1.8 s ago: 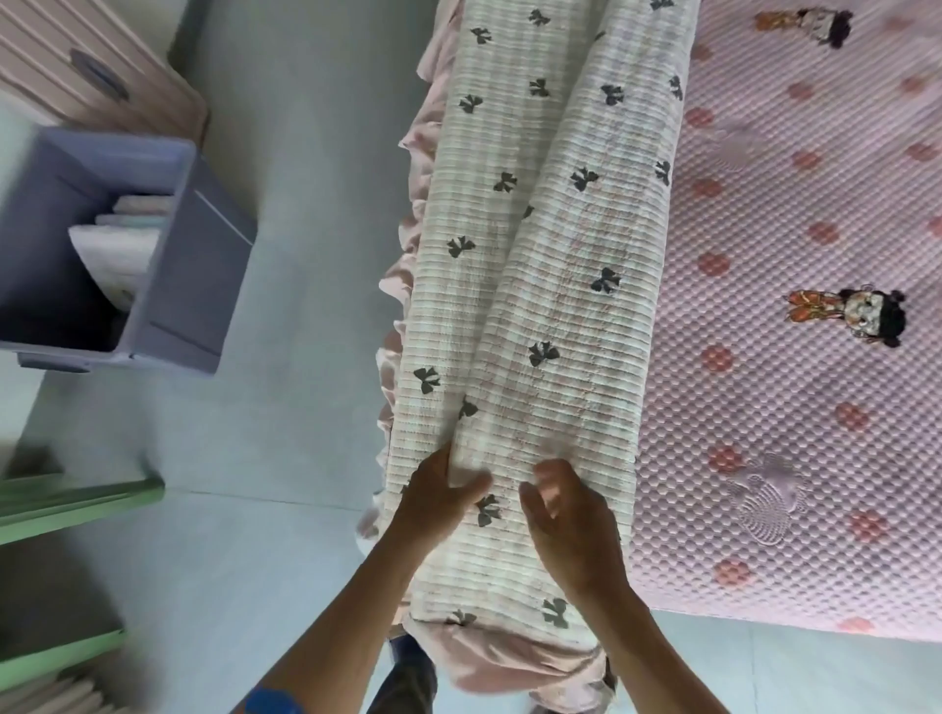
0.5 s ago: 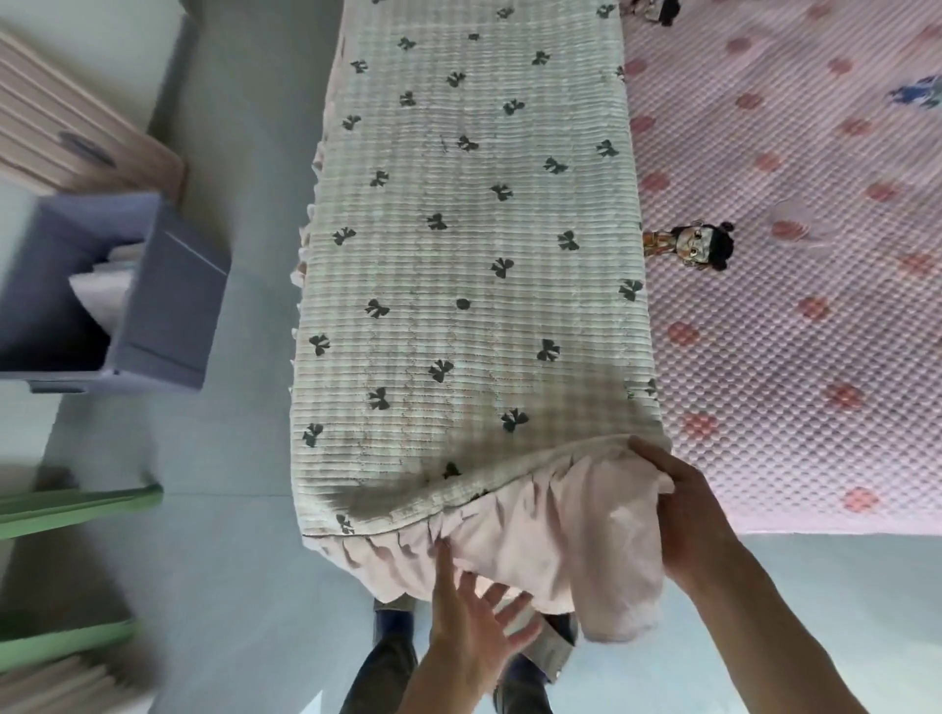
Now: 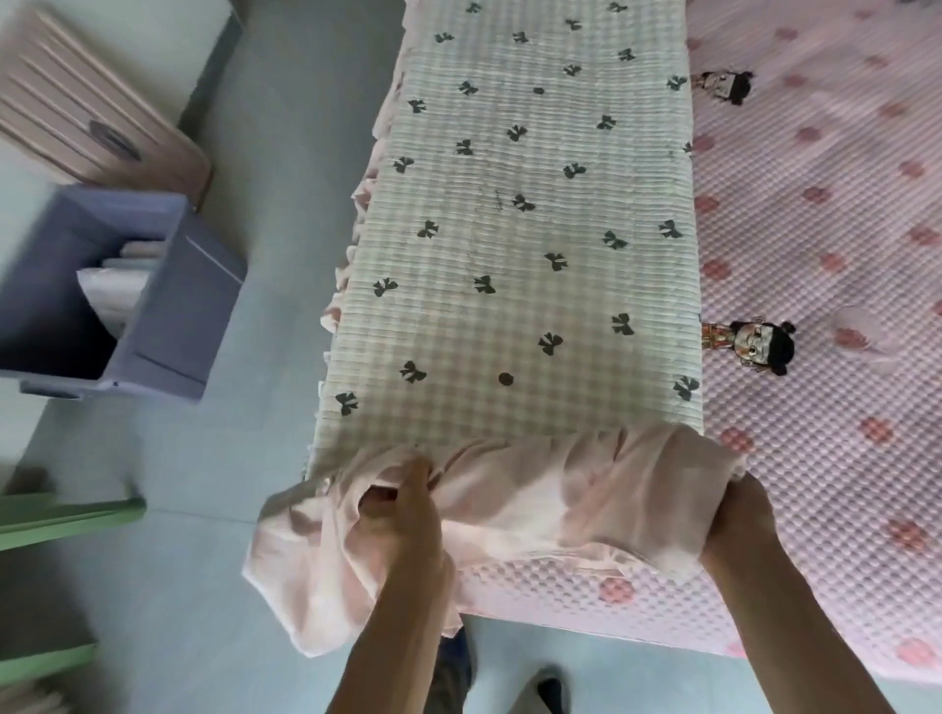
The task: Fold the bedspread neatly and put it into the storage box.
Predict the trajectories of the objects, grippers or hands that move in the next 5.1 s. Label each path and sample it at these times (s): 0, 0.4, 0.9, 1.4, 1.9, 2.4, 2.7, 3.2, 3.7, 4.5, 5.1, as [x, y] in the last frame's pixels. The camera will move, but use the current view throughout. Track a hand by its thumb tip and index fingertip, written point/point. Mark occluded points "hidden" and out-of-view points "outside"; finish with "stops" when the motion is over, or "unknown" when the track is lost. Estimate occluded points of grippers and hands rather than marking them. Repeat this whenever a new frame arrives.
checked bow-print bedspread with pink ruffle: [523, 280] [526, 238] [531, 251] [533, 247] [529, 225] [525, 233] [526, 231] [527, 213] [525, 223] [523, 144] outside
left hand: [420, 436]/[415, 456] [465, 436]/[447, 372] [308, 306]/[328, 288] [380, 329]/[392, 318] [394, 290]/[393, 248] [374, 375]/[378, 333] [406, 301]/[418, 273] [396, 243]/[402, 231] [437, 308]/[438, 273] [370, 398]/[395, 373] [364, 111]/[382, 110]
right hand: [694, 439]/[672, 426] [635, 385]/[634, 372] [618, 374]/[619, 307] [621, 364]/[617, 349] [631, 299]/[653, 263] [635, 363]/[658, 301] [629, 347]/[627, 319] [643, 265]/[666, 239] [594, 340]/[609, 307] [665, 443]/[648, 400] [696, 150]/[702, 121]

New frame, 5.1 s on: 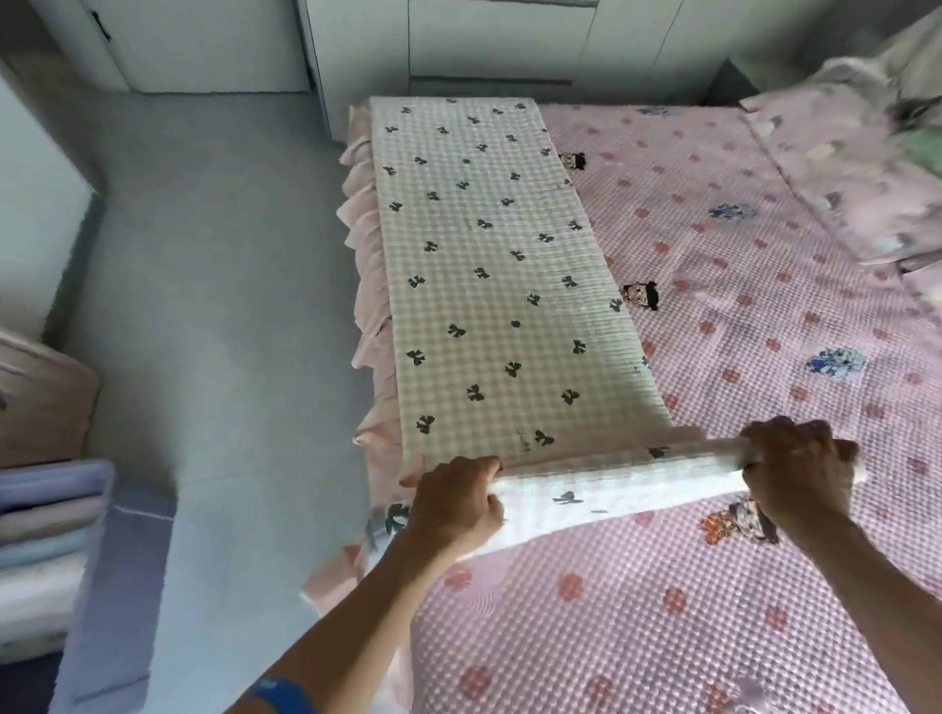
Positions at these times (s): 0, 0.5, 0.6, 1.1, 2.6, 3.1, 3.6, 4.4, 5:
checked bow-print bedspread with pink ruffle: [493, 324] [480, 280] [498, 276] [495, 258] [511, 279] [504, 175] [462, 155] [481, 184] [485, 185]
left hand: [489, 489]/[498, 477] [445, 380]/[446, 380] [444, 353]/[448, 354] [449, 318]/[452, 316] [465, 324]/[479, 302] [516, 214]/[515, 228] [444, 169]/[459, 168] [458, 194]/[465, 179] [468, 232]/[487, 209]
right hand: [767, 490]/[763, 467] [693, 334]/[696, 334] [674, 309]/[677, 307] [596, 292]/[596, 270] [568, 412]/[574, 439] [552, 221]/[585, 227] [513, 140]/[545, 158] [505, 246]/[533, 250] [499, 234]/[531, 220]

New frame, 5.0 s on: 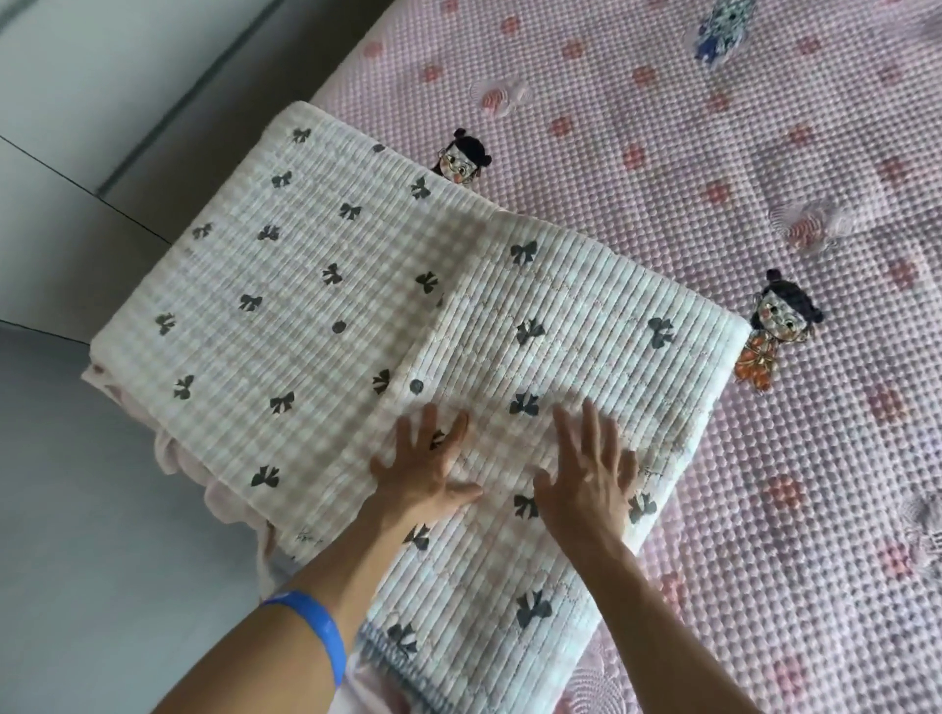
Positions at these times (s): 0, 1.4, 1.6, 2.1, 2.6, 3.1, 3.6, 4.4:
checked bow-print bedspread with pink ruffle: [427, 383] [177, 283] [242, 282] [254, 273] [266, 263] [263, 283] [262, 280] [267, 292]
left hand: [486, 485]/[463, 405] [85, 272]/[119, 260] [181, 355]/[195, 297] [208, 368]/[215, 289] [178, 347]/[225, 293] [185, 285]/[223, 285] [251, 218]/[316, 194] [261, 220]/[347, 208]
right hand: [542, 457]/[568, 391] [147, 215]/[182, 198] [210, 340]/[268, 304] [214, 341]/[259, 285] [222, 323]/[271, 296] [192, 325]/[241, 289] [212, 337]/[255, 287] [212, 320]/[264, 303]

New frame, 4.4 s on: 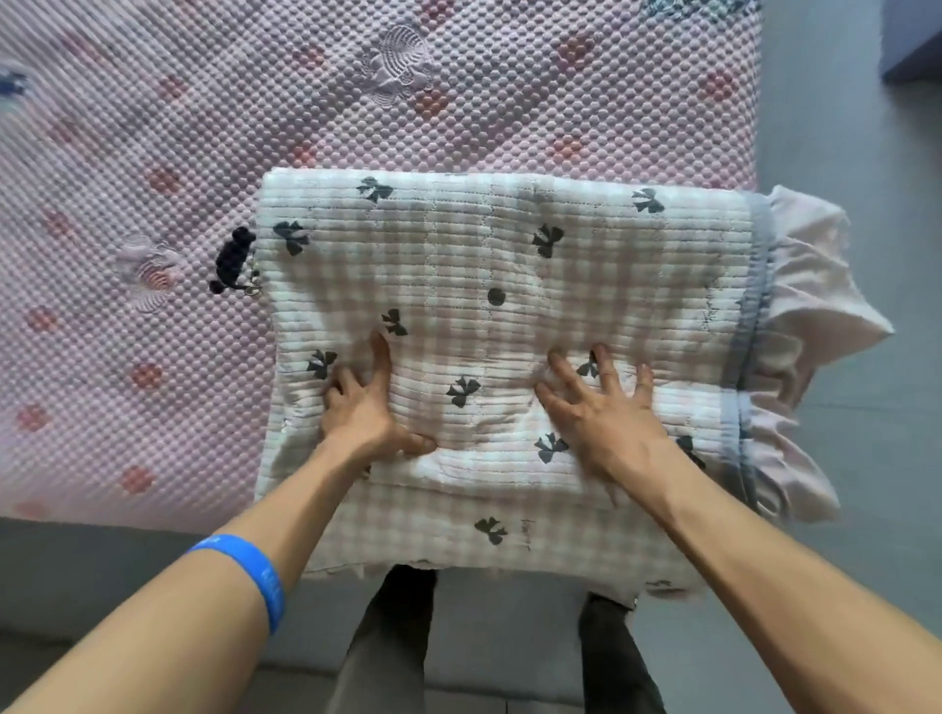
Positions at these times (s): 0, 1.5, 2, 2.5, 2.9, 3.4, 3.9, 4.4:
checked bow-print bedspread with pink ruffle: [523, 368] [482, 390] [499, 370] [496, 362] [491, 363] [491, 364] [494, 352] [501, 352]
left hand: [438, 443]/[375, 327] [312, 397]/[331, 364] [465, 454]/[459, 337] [467, 376]/[493, 323] [443, 357]/[462, 333] [393, 323]/[400, 319] [395, 349]/[385, 321] [330, 299]/[334, 290]
right hand: [590, 417]/[535, 372] [511, 457]/[523, 430] [414, 533]/[499, 436] [579, 536]/[592, 473] [614, 505]/[608, 490] [638, 513]/[636, 478] [720, 378]/[716, 364] [766, 318]/[770, 298]

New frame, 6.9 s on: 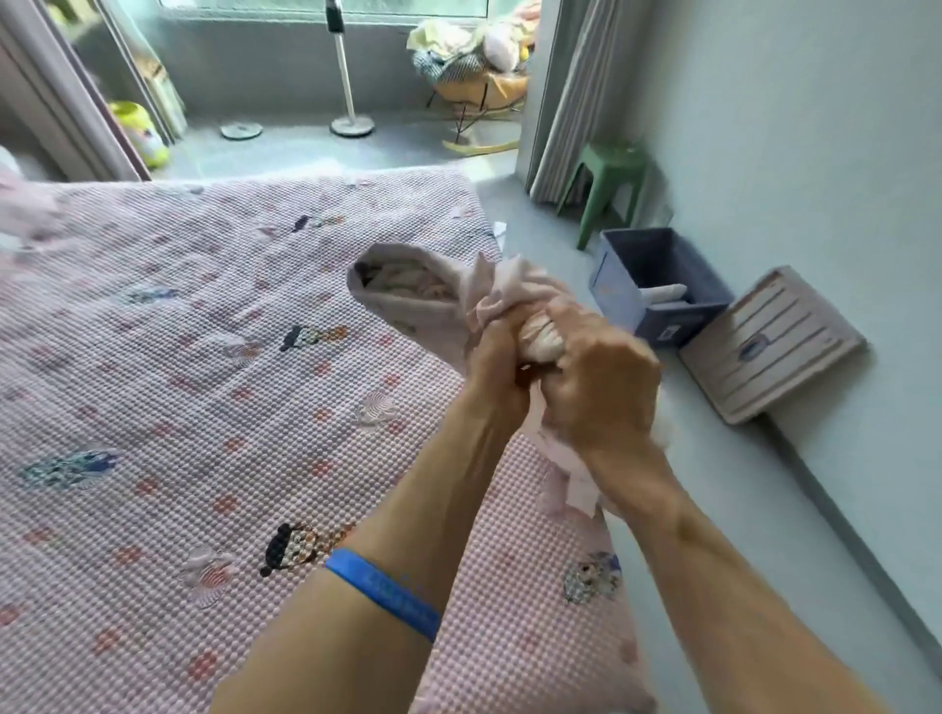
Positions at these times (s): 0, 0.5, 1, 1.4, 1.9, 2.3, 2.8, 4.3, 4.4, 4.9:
checked bow-print bedspread with pink ruffle: hidden hidden [432, 533] [430, 520] [423, 516] [425, 513] [428, 514] [422, 536] [421, 536] [424, 477]

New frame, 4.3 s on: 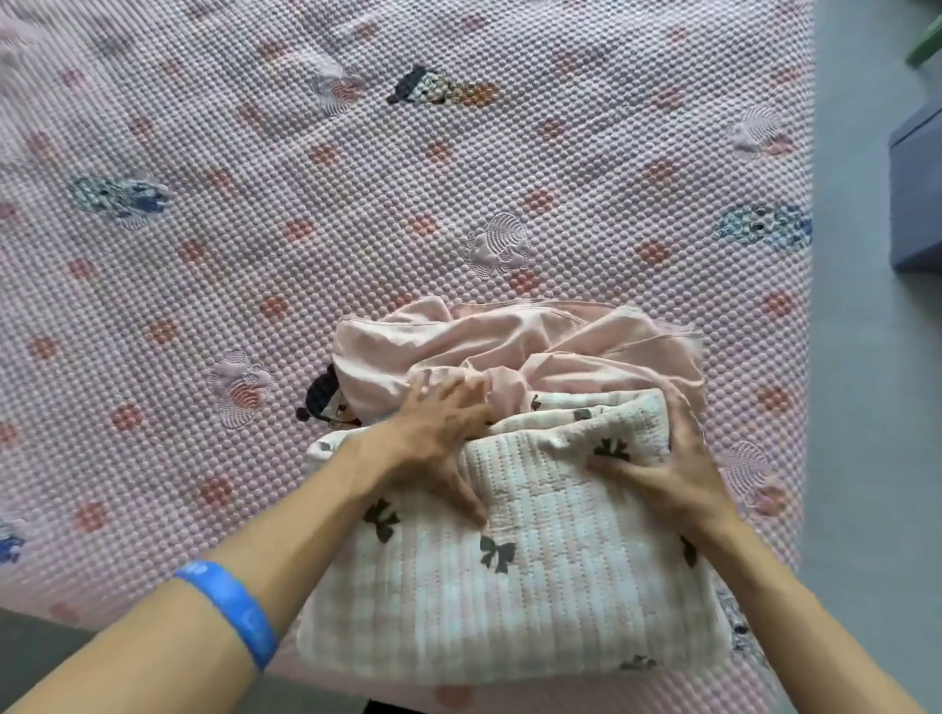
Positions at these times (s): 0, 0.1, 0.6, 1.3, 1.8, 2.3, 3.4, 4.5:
checked bow-print bedspread with pink ruffle: [515, 493] [514, 495] [546, 393] [522, 418] [526, 428] [694, 619] outside outside
left hand: [490, 521]/[503, 416] [505, 501]/[514, 443] [569, 413]/[546, 332] [475, 381]/[420, 353] [427, 371]/[384, 369] [508, 471]/[462, 492] outside outside
right hand: [582, 475]/[622, 387] [602, 453]/[627, 405] [647, 265]/[674, 289] [587, 374]/[610, 334] [605, 369]/[673, 352] outside/[906, 541] unknown

